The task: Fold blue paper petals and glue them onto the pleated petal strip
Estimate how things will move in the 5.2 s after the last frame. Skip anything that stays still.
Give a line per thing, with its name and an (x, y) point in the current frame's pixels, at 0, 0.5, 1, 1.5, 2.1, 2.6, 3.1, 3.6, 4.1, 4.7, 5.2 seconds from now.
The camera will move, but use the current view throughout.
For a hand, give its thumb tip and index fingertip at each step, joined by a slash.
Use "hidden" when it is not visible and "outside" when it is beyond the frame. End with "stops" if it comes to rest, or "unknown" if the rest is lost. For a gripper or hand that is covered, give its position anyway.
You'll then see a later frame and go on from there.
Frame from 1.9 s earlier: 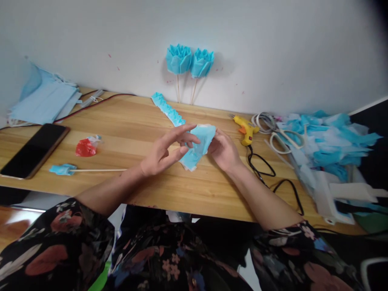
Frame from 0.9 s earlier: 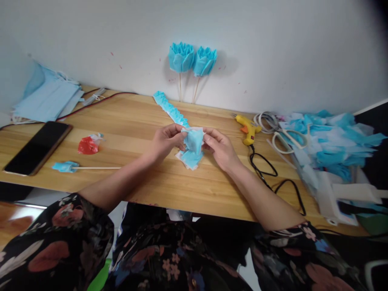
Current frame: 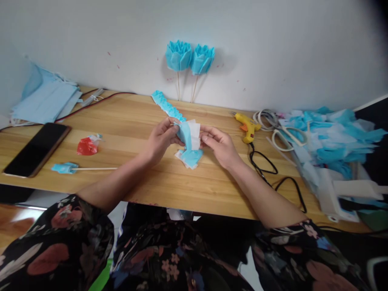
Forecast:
blue and white paper square: (190, 135) (194, 139) (195, 142) (197, 145) (196, 143) (191, 139) (191, 140) (190, 138) (193, 142) (196, 143) (197, 139)
left hand: (181, 125)/(179, 127) (191, 133)/(186, 134) (192, 134)/(189, 137) (195, 140)/(194, 144) (195, 135)/(190, 140) (190, 131)/(184, 137) (189, 129)/(184, 135) (189, 127)/(184, 134) (192, 133)/(187, 139) stops
right hand: (201, 136)/(196, 128) (200, 134)/(203, 140) (202, 133)/(204, 137) (202, 134)/(204, 137) (202, 134)/(202, 130) (209, 127)/(207, 126) (193, 142)/(200, 144) (198, 136)/(199, 138) (196, 145)/(190, 128) (198, 139)/(201, 141) (202, 136)/(204, 140)

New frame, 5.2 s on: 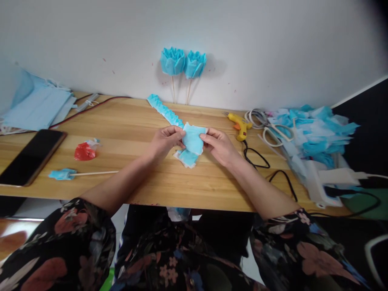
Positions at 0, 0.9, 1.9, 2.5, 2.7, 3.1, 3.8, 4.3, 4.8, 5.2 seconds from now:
blue and white paper square: (194, 139) (192, 135) (196, 130) (192, 134) (189, 136) (191, 138) (200, 129) (184, 131) stops
left hand: (189, 133)/(184, 137) (185, 127)/(182, 133) (191, 139)/(184, 143) (185, 128)/(184, 137) (186, 131)/(181, 137) (187, 133)/(182, 139) (182, 124)/(187, 133) (179, 131)/(177, 121) (178, 130)/(176, 125) (180, 130)/(178, 127)
right hand: (198, 136)/(201, 140) (195, 142)/(194, 135) (199, 137)/(199, 132) (197, 142)/(195, 133) (197, 140)/(193, 136) (198, 136)/(200, 137) (206, 129)/(206, 133) (205, 133)/(202, 121) (253, 139)/(243, 133) (251, 139)/(241, 134)

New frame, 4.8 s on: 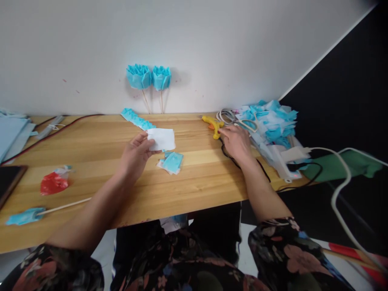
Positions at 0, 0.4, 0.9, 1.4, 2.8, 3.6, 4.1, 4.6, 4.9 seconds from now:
blue and white paper square: (161, 139) (162, 140) (163, 141) (165, 144) (171, 145) (164, 141) (166, 145) (159, 138) (160, 139)
left hand: (156, 140)/(153, 136) (157, 140)/(156, 137) (158, 141)/(156, 137) (162, 142)/(161, 131) (167, 147)/(167, 155) (166, 146)/(163, 152) (170, 150)/(168, 154) (164, 144)/(160, 149) (164, 143)/(160, 149)
right hand: (226, 136)/(217, 132) (225, 136)/(216, 133) (220, 129)/(213, 120) (165, 134)/(168, 140) (174, 135)/(174, 138) (178, 128)/(170, 125) (172, 137)/(169, 127) (177, 127)/(170, 131) (166, 141)/(174, 147)

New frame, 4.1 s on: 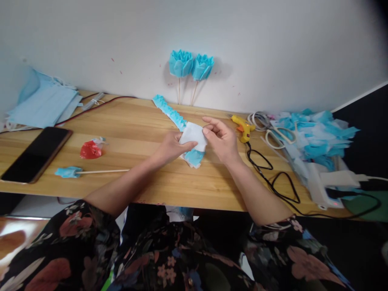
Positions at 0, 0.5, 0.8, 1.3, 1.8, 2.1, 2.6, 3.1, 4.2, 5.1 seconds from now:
blue and white paper square: (193, 137) (189, 128) (189, 130) (189, 135) (195, 140) (195, 139) (193, 135) (193, 134) (190, 135) (191, 138)
left hand: (197, 143)/(193, 146) (192, 135)/(187, 140) (192, 135)/(187, 140) (193, 135)/(190, 135) (200, 146)/(196, 146) (198, 148)/(195, 147) (196, 142)/(193, 143) (195, 136)/(192, 136) (190, 131)/(186, 132) (190, 132)/(184, 135)
right hand: (202, 130)/(200, 119) (211, 120)/(199, 124) (197, 132)/(201, 141) (207, 124)/(202, 134) (200, 132)/(199, 137) (203, 130)/(202, 136) (209, 124)/(199, 122) (199, 135)/(198, 120) (209, 123)/(204, 128) (205, 125)/(205, 132)

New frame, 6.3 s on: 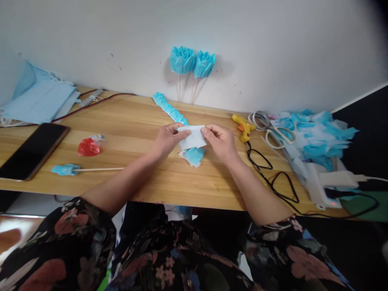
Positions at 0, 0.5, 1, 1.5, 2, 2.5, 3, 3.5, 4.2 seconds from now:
blue and white paper square: (192, 137) (193, 140) (196, 138) (201, 137) (200, 138) (197, 140) (188, 126) (185, 131) (187, 132)
left hand: (192, 131)/(185, 134) (194, 135)/(191, 136) (193, 132)/(188, 136) (196, 138)/(193, 138) (202, 140)/(197, 139) (200, 144)/(196, 144) (194, 130)/(190, 131) (187, 124)/(185, 125) (189, 126)/(188, 126)
right hand: (200, 128)/(200, 137) (199, 131)/(197, 130) (202, 128)/(200, 130) (204, 128)/(204, 133) (204, 128)/(204, 133) (208, 123)/(200, 124) (195, 133)/(196, 139) (194, 138)/(199, 144) (205, 125)/(202, 125)

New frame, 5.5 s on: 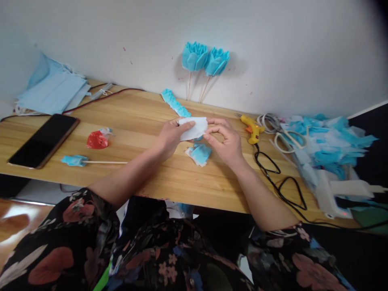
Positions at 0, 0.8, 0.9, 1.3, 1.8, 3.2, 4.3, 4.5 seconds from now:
blue and white paper square: (193, 128) (198, 126) (199, 126) (198, 127) (202, 129) (199, 123) stops
left hand: (197, 122)/(196, 124) (205, 131)/(199, 126) (204, 132)/(198, 126) (199, 133)/(197, 124) (200, 128)/(196, 111) (197, 124)/(193, 130) (201, 129)/(194, 136) (200, 129)/(194, 136)
right hand: (204, 134)/(204, 136) (209, 129)/(209, 134) (209, 129)/(210, 134) (210, 126)/(210, 117) (200, 137)/(203, 117) (208, 134)/(206, 115) (204, 132)/(206, 132) (204, 131)/(207, 129)

